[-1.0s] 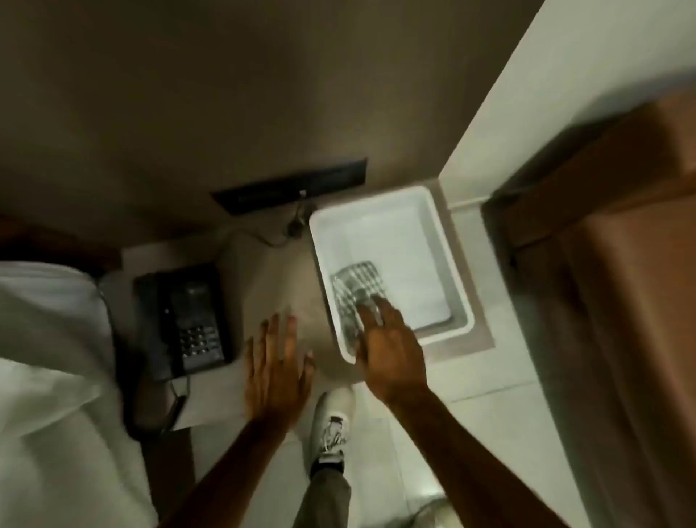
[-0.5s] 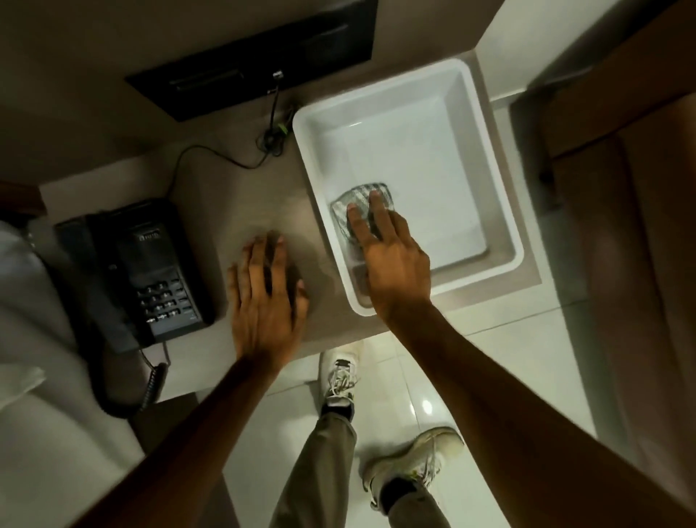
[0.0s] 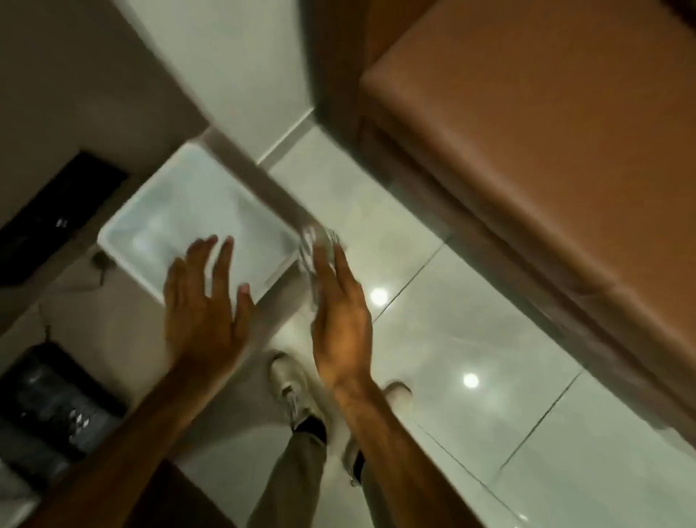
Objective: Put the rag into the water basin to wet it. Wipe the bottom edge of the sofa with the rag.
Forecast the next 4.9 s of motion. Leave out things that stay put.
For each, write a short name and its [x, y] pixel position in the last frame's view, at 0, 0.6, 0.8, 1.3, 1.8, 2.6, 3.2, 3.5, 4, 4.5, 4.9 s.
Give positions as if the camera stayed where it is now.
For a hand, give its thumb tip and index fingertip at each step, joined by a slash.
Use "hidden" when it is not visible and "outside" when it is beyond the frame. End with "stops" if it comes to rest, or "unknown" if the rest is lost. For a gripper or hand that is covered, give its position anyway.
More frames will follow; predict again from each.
checkered rag: [315, 256] [584, 438] [545, 388] [564, 326] [598, 356] [653, 394] [642, 400] [660, 401] [604, 352] [563, 307] [524, 272]
left hand: [237, 275]/[219, 234] outside outside outside outside outside outside outside outside [673, 365]/outside [644, 337]/[685, 355]
right hand: [318, 284]/[324, 238] [605, 448]/[595, 436] [558, 402]/[550, 396] [571, 328]/[553, 329] [605, 357]/[590, 359] [652, 392]/[643, 396] [644, 397]/[634, 399] [659, 394]/[653, 401] [607, 344]/[604, 356] [571, 308]/[564, 319] [532, 272]/[523, 282]

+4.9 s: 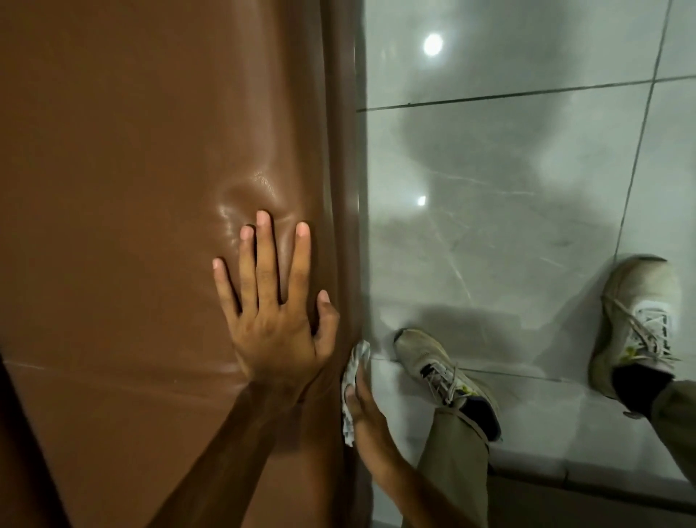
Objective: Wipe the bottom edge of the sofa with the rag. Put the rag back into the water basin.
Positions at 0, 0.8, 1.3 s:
checkered rag: [353, 383] [433, 522] outside
left hand: [314, 286]/[286, 229] outside outside
right hand: [347, 382]/[360, 351] [440, 524]/[405, 494] outside

